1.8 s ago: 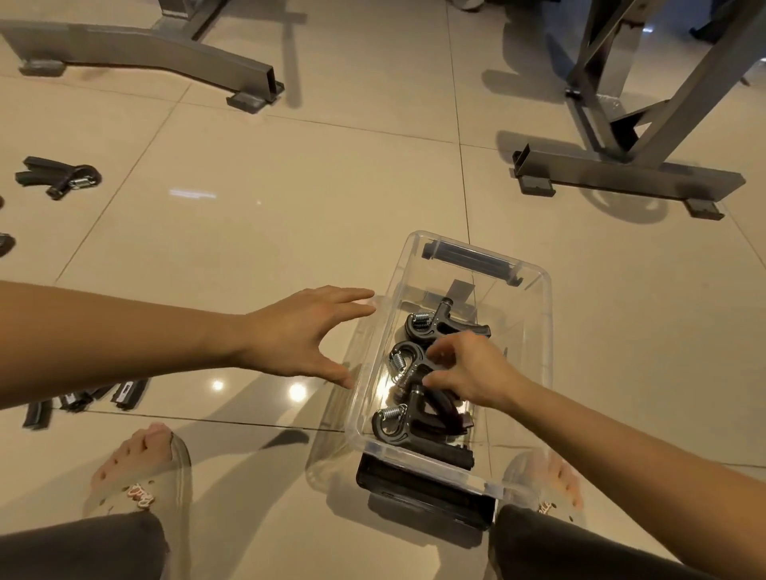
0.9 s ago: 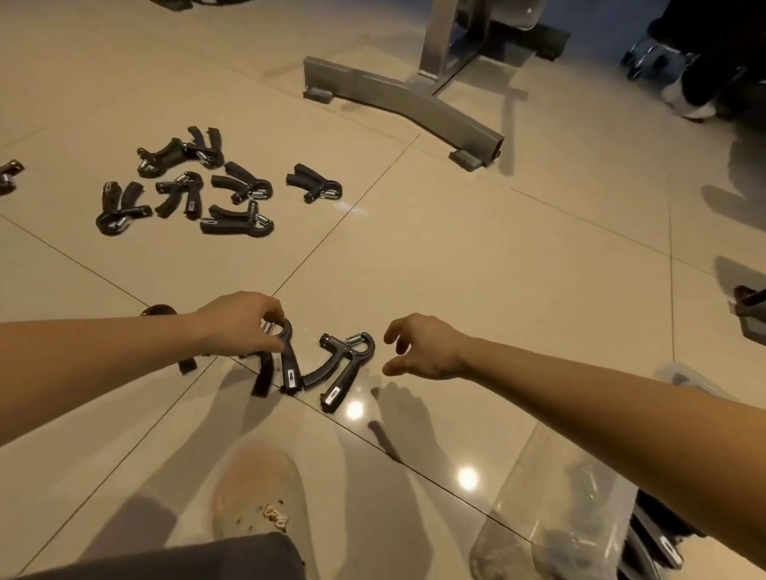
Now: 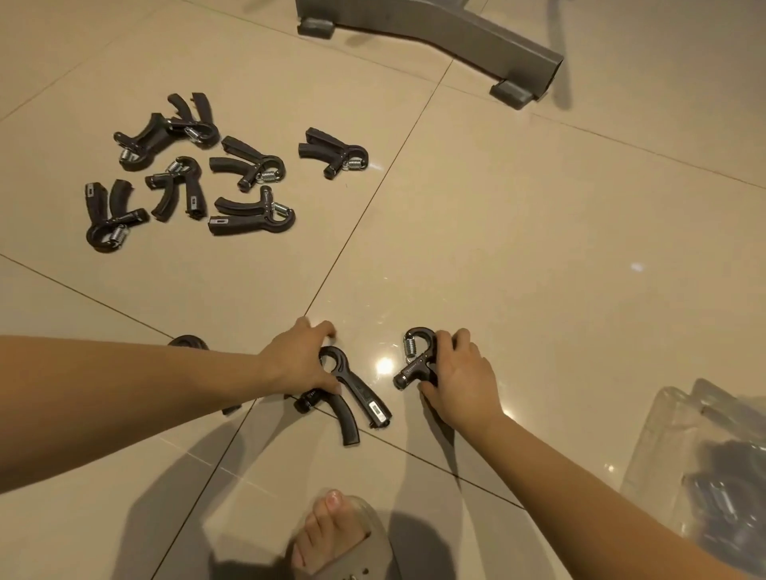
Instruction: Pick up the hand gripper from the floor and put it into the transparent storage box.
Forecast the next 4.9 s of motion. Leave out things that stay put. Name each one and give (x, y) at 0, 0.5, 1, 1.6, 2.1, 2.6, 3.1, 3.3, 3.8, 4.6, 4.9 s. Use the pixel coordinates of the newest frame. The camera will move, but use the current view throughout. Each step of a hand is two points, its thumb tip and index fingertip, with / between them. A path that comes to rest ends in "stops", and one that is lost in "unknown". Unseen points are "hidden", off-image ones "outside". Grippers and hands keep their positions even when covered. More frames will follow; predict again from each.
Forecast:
black hand gripper: (424, 365) (454, 366) (727, 359) outside outside outside outside outside outside stops
black hand gripper: (340, 392) (356, 385) (598, 337) outside outside outside outside outside outside outside outside
left hand: (341, 394)/(336, 340) (353, 406)/(360, 370) (590, 357)/(573, 306) outside outside outside outside outside outside outside outside
right hand: (427, 386)/(440, 353) (460, 380)/(476, 356) (723, 388)/(743, 335) outside outside outside outside outside outside outside outside

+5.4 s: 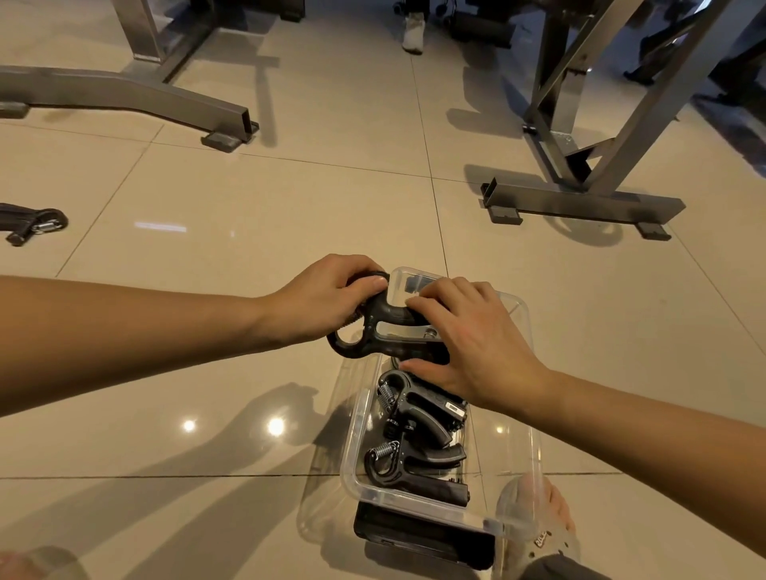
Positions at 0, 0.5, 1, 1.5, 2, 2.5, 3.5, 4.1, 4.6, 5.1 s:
black hand gripper: (389, 332) (408, 353) (417, 400) (407, 458) (408, 458) (422, 465) stops
black hand gripper: hidden hidden hidden hidden hidden outside outside outside outside (22, 313)
left hand: (382, 275)/(390, 289) (373, 357)/(387, 302) (362, 428)/(383, 337) (360, 428)/(384, 339) (360, 429)/(383, 339) (228, 327)/(225, 289) outside outside outside outside
right hand: (402, 361)/(410, 303) (417, 382)/(426, 336) (424, 441)/(436, 404) (420, 483)/(426, 438) (417, 479)/(428, 438) (237, 328)/(271, 301) outside outside outside (53, 334)/(72, 301)

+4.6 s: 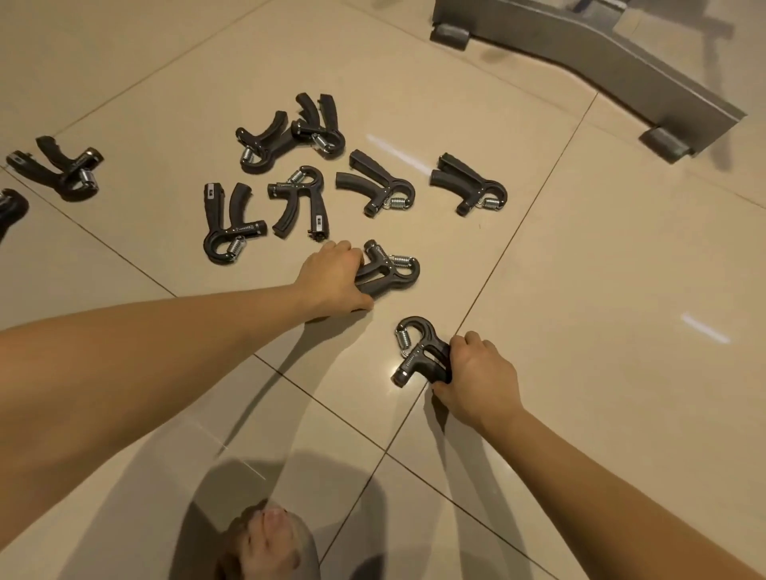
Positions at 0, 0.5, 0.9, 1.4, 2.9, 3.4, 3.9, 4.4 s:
black hand gripper: (423, 355) (746, 477) outside hidden outside outside stops
black hand gripper: (383, 270) (615, 373) outside hidden outside outside outside hidden
left hand: (373, 304)/(357, 274) (579, 419)/(578, 341) outside unknown
right hand: (436, 376)/(450, 353) outside outside unknown

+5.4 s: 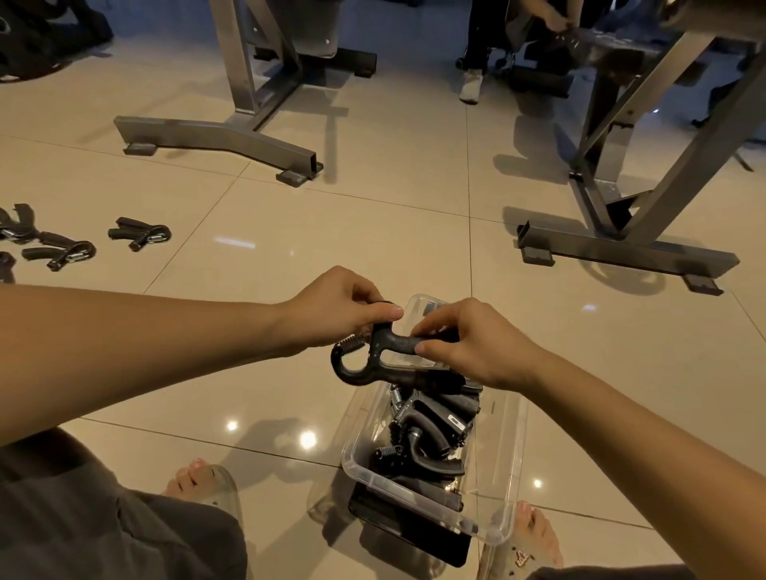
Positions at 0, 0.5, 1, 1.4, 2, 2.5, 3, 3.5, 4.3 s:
black hand gripper: (389, 356) (406, 342) (444, 355) (436, 371) stops
black hand gripper: (139, 233) (139, 233) (139, 233) (139, 233) (139, 233) (139, 233) (139, 233) (134, 228) (167, 236)
black hand gripper: (60, 250) (60, 250) (60, 250) (60, 250) (60, 250) (60, 250) (60, 250) (68, 248) (90, 240)
left hand: (402, 308)/(386, 320) (398, 302)/(396, 308) (379, 426)/(403, 348) (371, 426)/(398, 342) (362, 383)/(378, 328) (82, 255)/(86, 232) outside (43, 251)/(50, 223) (69, 241)/(67, 226)
right hand: (414, 342)/(409, 333) (421, 367)/(423, 318) (447, 379)/(461, 355) (444, 393)/(456, 365) (424, 334)/(438, 322) (164, 254)/(187, 239) (50, 247)/(79, 239) (103, 231)/(120, 224) (135, 233)/(151, 225)

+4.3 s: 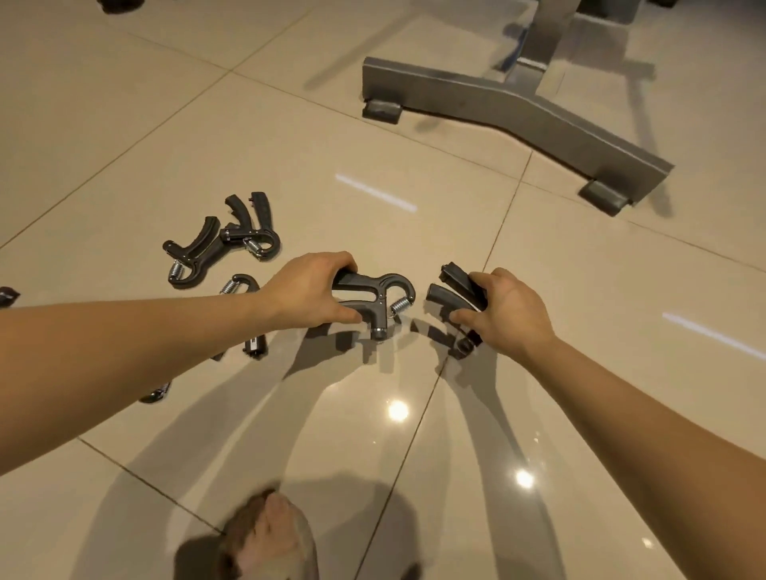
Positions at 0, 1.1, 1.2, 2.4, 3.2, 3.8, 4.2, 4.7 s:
black hand gripper: (464, 301) outside hidden outside outside outside outside outside
black hand gripper: (371, 299) outside outside outside outside outside outside outside

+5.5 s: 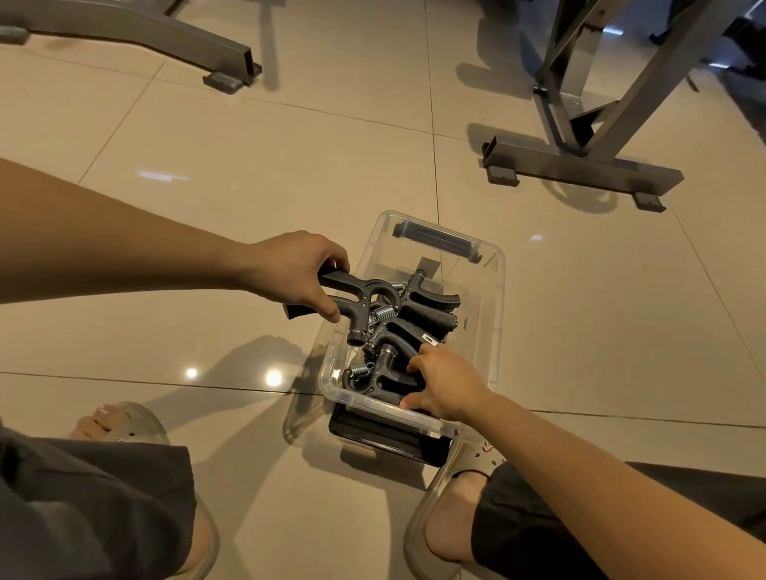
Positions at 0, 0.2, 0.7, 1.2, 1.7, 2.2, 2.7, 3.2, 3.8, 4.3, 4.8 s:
black hand gripper: (352, 301) (352, 302) (370, 286) (405, 312) (428, 291) (430, 248) (411, 266) (397, 314) (394, 324) (385, 335) hidden
left hand: (344, 313)/(346, 276) (343, 316)/(345, 278) (366, 307)/(354, 265) (381, 263)/(409, 235) (397, 279)/(399, 259) (386, 235)/(388, 234) (389, 239)/(386, 252) (353, 329)/(375, 260) (352, 330)/(374, 261) (282, 249)/(290, 211) outside
right hand: (396, 400)/(406, 361) (396, 397)/(408, 363) (402, 277)/(403, 286) (416, 257)/(401, 260) (418, 242)/(405, 247) (466, 205)/(436, 237) (421, 293)/(430, 240) (401, 333)/(426, 318) (397, 345)/(418, 314) (348, 227)/(369, 217) outside

